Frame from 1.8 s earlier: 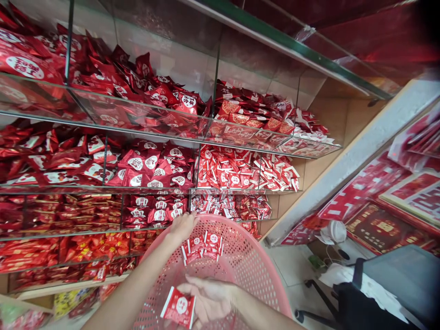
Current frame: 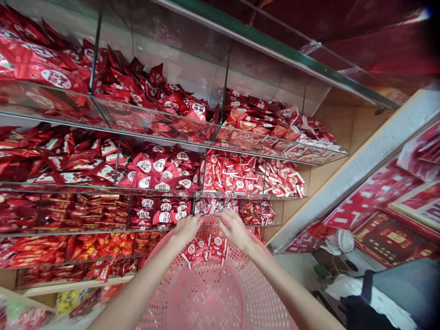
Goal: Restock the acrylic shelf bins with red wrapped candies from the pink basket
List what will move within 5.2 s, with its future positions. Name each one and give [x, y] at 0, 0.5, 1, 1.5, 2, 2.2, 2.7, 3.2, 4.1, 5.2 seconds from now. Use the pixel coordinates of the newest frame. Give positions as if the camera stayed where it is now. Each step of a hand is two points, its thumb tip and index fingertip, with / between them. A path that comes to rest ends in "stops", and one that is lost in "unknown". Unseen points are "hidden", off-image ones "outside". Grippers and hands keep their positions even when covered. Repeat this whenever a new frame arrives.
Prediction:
pink perforated plastic basket: [210, 286] [213, 291] [213, 291] [215, 292] [215, 294] [216, 294] [217, 287] [214, 278] [211, 294] [213, 295]
red and white candy packet: [192, 251] [186, 258] [183, 261] [179, 274] [177, 279] [175, 281] [177, 278] [181, 275] [181, 276] [178, 283]
red and white candy packet: hidden hidden hidden hidden hidden hidden hidden [232, 181] [201, 256] [181, 271]
right hand: [218, 221]/[212, 219] [187, 274]/[190, 250] [184, 270]/[185, 255] [178, 289]/[183, 268] [175, 287]/[179, 276] [173, 290]/[177, 278] [175, 280]/[180, 268] [230, 181]/[234, 184] [203, 263]/[196, 254] [193, 271]/[190, 271]

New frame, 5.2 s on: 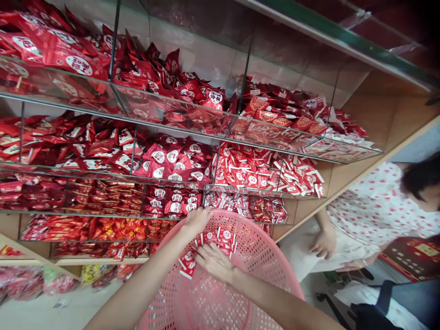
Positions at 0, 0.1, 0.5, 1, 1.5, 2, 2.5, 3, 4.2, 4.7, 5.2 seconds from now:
pink perforated plastic basket: [220, 284] [220, 285] [220, 285] [221, 286] [219, 287] [219, 286] [221, 281] [224, 268] [217, 279] [221, 280] [221, 281]
red and white candy packet: hidden hidden hidden hidden hidden hidden hidden [256, 172] [207, 240] [201, 238] [201, 238]
right hand: [201, 259]/[199, 260] [202, 263]/[200, 264] [198, 279]/[196, 273] [184, 262]/[186, 261] [197, 263]/[195, 262] [202, 248]/[200, 247] [196, 272]/[194, 271] [249, 174]/[248, 170] [206, 235]/[209, 231] [200, 230]/[203, 232] [204, 234]/[204, 235]

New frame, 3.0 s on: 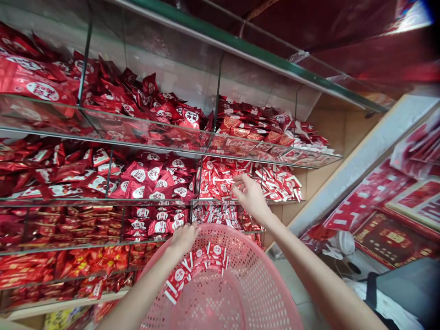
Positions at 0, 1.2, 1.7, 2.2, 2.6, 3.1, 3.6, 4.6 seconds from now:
pink perforated plastic basket: [216, 291] [209, 306] [213, 306] [214, 308] [214, 308] [213, 295] [218, 302] [212, 302]
red and white candy packet: [238, 185] [195, 262] [190, 259] [190, 260] [183, 268] hidden hidden hidden
red and white candy packet: hidden hidden hidden hidden hidden hidden [235, 190] [201, 250]
right hand: [232, 187]/[230, 183] [193, 257]/[197, 252] [188, 250]/[192, 252] [193, 254]/[193, 255] [186, 300]/[183, 294] [214, 235]/[214, 240] [231, 193]/[240, 185] [206, 260]/[202, 252]

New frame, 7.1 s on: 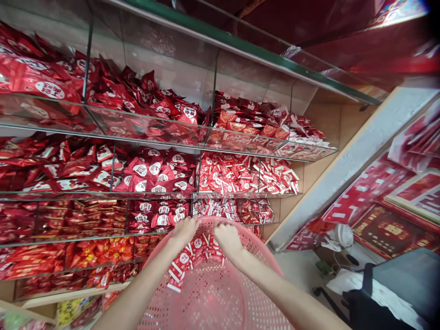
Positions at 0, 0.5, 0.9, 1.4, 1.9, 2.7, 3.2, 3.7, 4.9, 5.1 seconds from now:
pink perforated plastic basket: [212, 288] [213, 287] [213, 287] [215, 280] [215, 276] [213, 278] hidden hidden [213, 293] [213, 292]
red and white candy packet: [233, 206] [220, 225] [211, 239] hidden hidden hidden hidden hidden hidden hidden
red and white candy packet: hidden hidden hidden hidden [213, 183] [212, 206] [210, 231] [205, 237] [194, 245] [194, 247]

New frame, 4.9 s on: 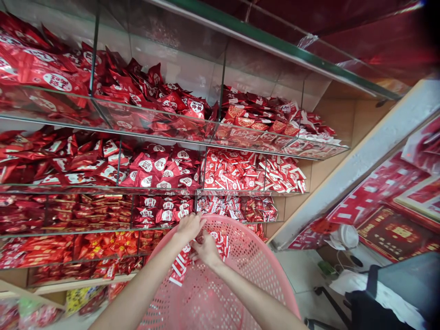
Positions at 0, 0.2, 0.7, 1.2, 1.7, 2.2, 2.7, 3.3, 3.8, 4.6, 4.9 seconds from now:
pink perforated plastic basket: [217, 288] [217, 287] [214, 274] [219, 269] [218, 269] [221, 265] [226, 265] [227, 264] [227, 270] [221, 275] [223, 273]
red and white candy packet: [177, 277] [176, 278] [177, 276] [178, 277] [178, 277] [181, 278] [187, 285] [189, 287] [189, 283] stops
red and white candy packet: hidden hidden hidden hidden hidden hidden [237, 177] [241, 175] [250, 176] [206, 237] [205, 236]
right hand: [191, 242]/[196, 237] [196, 239]/[196, 237] [217, 218]/[212, 217] [239, 183]/[236, 177] [237, 185]/[232, 178] [238, 185]/[235, 181] [238, 180]/[239, 182] [247, 169]/[247, 173] [258, 171]/[257, 175] [209, 236]/[212, 231] [206, 235]/[212, 230]

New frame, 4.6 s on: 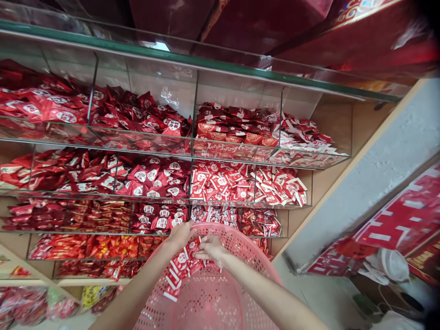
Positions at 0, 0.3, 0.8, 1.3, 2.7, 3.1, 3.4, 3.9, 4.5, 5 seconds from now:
pink perforated plastic basket: [206, 289] [208, 287] [212, 278] [211, 273] [211, 289] [211, 290] [207, 286] [210, 283] [212, 284] [212, 288]
red and white candy packet: hidden hidden [220, 181] [220, 182] [211, 233] [216, 244] [215, 242] hidden hidden hidden
red and white candy packet: hidden hidden hidden hidden hidden hidden hidden hidden [236, 194] [214, 236]
right hand: [198, 246]/[202, 242] [196, 245]/[203, 241] [204, 226]/[207, 231] [220, 186]/[226, 187] [220, 223]/[216, 219] [222, 245]/[223, 244] [219, 247]/[223, 243] [234, 212]/[234, 214] [232, 191]/[238, 191] [224, 227]/[228, 225]

